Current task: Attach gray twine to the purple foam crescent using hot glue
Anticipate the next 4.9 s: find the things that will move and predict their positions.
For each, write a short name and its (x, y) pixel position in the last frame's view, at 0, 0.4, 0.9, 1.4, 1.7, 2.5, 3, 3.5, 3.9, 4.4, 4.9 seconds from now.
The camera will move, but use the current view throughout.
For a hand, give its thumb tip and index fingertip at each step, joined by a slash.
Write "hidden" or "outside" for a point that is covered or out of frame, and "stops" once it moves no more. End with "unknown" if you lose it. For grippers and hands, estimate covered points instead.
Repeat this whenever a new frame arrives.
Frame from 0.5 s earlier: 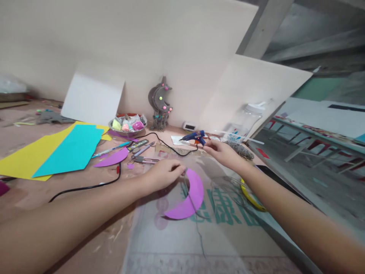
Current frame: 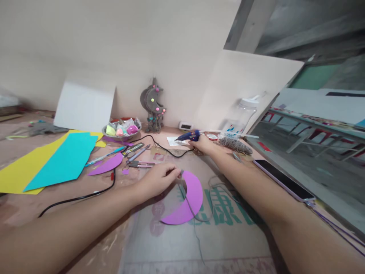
blue hot glue gun: (190, 135) (205, 130) (219, 169) (214, 175) (213, 178) (213, 179) (214, 175) (214, 176) (223, 163) (197, 133) (187, 136)
right hand: (189, 141)/(193, 142) (200, 139)/(198, 139) (213, 175)/(211, 180) (209, 182)/(212, 190) (207, 184)/(211, 190) (206, 186)/(211, 189) (207, 180)/(210, 187) (207, 181)/(211, 188) (217, 168)/(214, 176) (193, 138)/(196, 140) (187, 142)/(192, 143)

